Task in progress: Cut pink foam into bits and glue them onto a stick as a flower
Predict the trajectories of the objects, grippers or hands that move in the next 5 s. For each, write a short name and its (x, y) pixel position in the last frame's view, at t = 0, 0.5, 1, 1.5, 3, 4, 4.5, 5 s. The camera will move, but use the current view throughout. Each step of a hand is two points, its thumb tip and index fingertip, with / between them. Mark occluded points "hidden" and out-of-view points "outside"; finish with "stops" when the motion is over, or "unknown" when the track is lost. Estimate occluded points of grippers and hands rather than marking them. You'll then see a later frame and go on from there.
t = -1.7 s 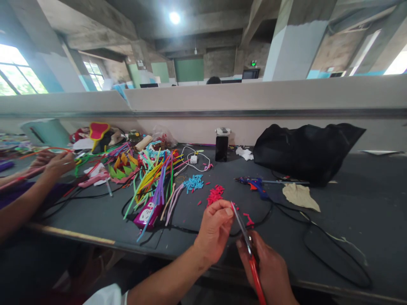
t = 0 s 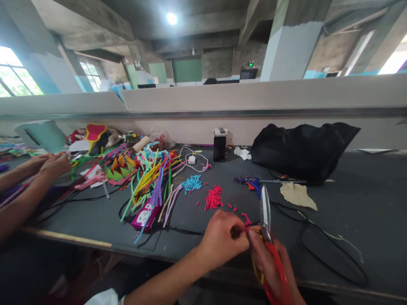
red and yellow scissors: (267, 240) (249, 250) (247, 252) (247, 250) hidden (292, 237) (269, 234) (268, 231)
small pink foam piece: (247, 228) (228, 205) (226, 205) (228, 206) (248, 239) hidden hidden hidden
left hand: (243, 233)/(244, 237) (229, 209)/(226, 210) (228, 209)/(225, 210) (230, 213)/(227, 214) (246, 245)/(248, 249) (230, 207)/(235, 204) (243, 215)/(242, 214) (231, 195)/(230, 197)
right hand: (252, 234)/(248, 240) (237, 245)/(240, 243) stops

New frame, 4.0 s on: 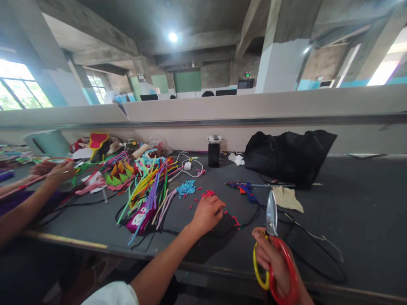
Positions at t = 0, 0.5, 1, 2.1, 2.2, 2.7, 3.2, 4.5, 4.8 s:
red and yellow scissors: (272, 236) (252, 234) (251, 231) (250, 229) (250, 228) (246, 236) (232, 241) stops
small pink foam piece: hidden hidden (220, 193) (230, 223) (231, 223) (220, 207) (210, 200) stops
left hand: (220, 210)/(225, 208) (233, 218)/(233, 218) (219, 198)/(219, 200) (231, 229)/(231, 231) (230, 229)/(231, 232) (222, 214)/(220, 214) (211, 205)/(210, 205) (215, 208)/(212, 208) (215, 208)/(212, 207)
right hand: (254, 231)/(253, 236) (238, 231)/(237, 236) (234, 228)/(234, 231) (232, 224)/(234, 227) (233, 224)/(233, 227) (230, 229)/(235, 226) (222, 239)/(228, 235) (226, 237)/(231, 234) (227, 238)/(232, 236)

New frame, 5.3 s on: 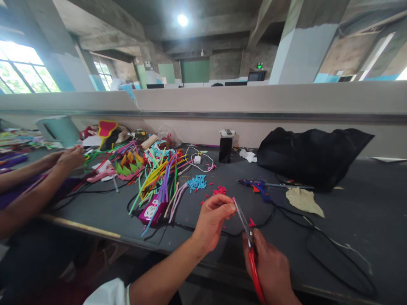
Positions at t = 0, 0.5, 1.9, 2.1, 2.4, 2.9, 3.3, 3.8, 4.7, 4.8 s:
red and yellow scissors: (250, 242) (257, 244) hidden (272, 242) (249, 247) (250, 243) (250, 245) (247, 245) stops
small pink foam piece: (233, 200) (232, 202) hidden (239, 209) (230, 199) (235, 204) (235, 208) (231, 206) stops
left hand: (236, 207)/(233, 206) (233, 209)/(231, 208) (246, 237)/(249, 241) (237, 214)/(236, 216) (230, 205)/(228, 206) (237, 212)/(232, 211) (236, 213)/(232, 213) (232, 214)/(229, 211) stops

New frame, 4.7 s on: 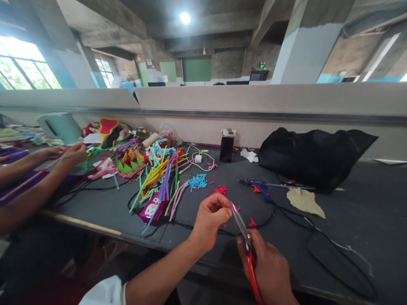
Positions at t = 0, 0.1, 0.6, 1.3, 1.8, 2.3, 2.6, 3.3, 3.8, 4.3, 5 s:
red and yellow scissors: (247, 246) (247, 247) (248, 248) (248, 248) (247, 248) (247, 248) (248, 247) (249, 240) (251, 239) (255, 243) (267, 246)
small pink foam piece: (231, 204) (231, 205) (232, 205) (232, 205) (229, 204) (230, 206) (230, 206) (226, 203) (225, 202) (229, 205) (247, 237)
left hand: (233, 213)/(229, 211) (233, 213)/(229, 211) (234, 214)/(230, 212) (235, 215)/(230, 213) (232, 213)/(229, 211) (232, 216)/(229, 212) (232, 217)/(230, 213) (228, 211)/(224, 212) (226, 212)/(224, 214) (229, 214)/(227, 212) (245, 247)/(245, 247)
right hand: (241, 241)/(246, 239) (242, 241)/(247, 240) (248, 244)/(247, 241) (246, 245)/(247, 237) (241, 241)/(244, 242) (240, 242)/(244, 242) (243, 242)/(244, 240) (245, 238)/(249, 236) (254, 237)/(252, 231) (247, 238)/(247, 235) (252, 238)/(248, 245)

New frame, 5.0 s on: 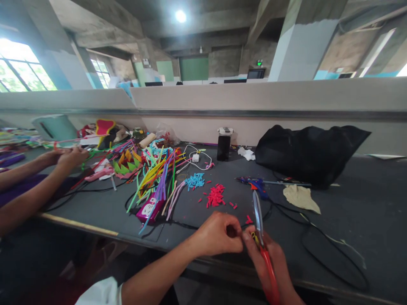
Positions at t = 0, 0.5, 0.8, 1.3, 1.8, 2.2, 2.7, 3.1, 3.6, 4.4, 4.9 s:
red and yellow scissors: (261, 242) (264, 237) (266, 237) (246, 240) (244, 239) (245, 239) (246, 240) (248, 241) (272, 254) (275, 252) (270, 244)
small pink foam piece: (242, 234) (247, 231) (244, 230) (225, 197) (227, 199) (228, 201) (229, 201) (229, 202) hidden hidden hidden
left hand: (240, 244)/(241, 244) (241, 238)/(243, 242) (239, 237)/(242, 240) (226, 203)/(224, 203) (228, 204)/(225, 205) (230, 206)/(227, 207) (231, 208)/(228, 208) (230, 207)/(227, 208) (215, 195)/(216, 196) (231, 206)/(232, 207) (247, 221)/(249, 224)
right hand: (247, 235)/(244, 242) (249, 231)/(247, 240) (250, 231)/(247, 235) (237, 236)/(241, 234) (237, 234)/(242, 230) (238, 235)/(243, 229) (241, 237)/(244, 235) (243, 237)/(244, 236) (256, 242)/(253, 242) (259, 243)/(256, 246) (255, 234)/(251, 234)

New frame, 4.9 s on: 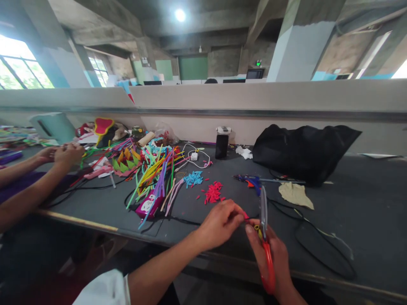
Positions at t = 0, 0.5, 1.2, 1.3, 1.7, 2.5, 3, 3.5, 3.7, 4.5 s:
red and yellow scissors: (265, 237) (261, 235) (261, 240) (255, 238) (245, 234) (246, 235) (252, 240) (262, 249) (262, 241) (262, 236)
small pink foam piece: (245, 217) (243, 222) (242, 216) (234, 202) (228, 197) (230, 199) (228, 200) (241, 230) (241, 230) (242, 222)
left hand: (243, 215)/(245, 219) (241, 229)/(244, 229) (241, 219)/(241, 219) (235, 207)/(234, 208) (230, 202)/(228, 202) (231, 205)/(228, 205) (229, 206)/(227, 205) (238, 234)/(239, 233) (237, 235)/(239, 235) (238, 226)/(239, 228)
right hand: (250, 227)/(247, 228) (250, 225)/(246, 228) (248, 228)/(247, 227) (245, 229)/(246, 225) (237, 229)/(241, 226) (243, 233)/(244, 231) (243, 233)/(241, 232) (247, 233)/(245, 231) (246, 232)/(243, 229) (247, 226)/(244, 225)

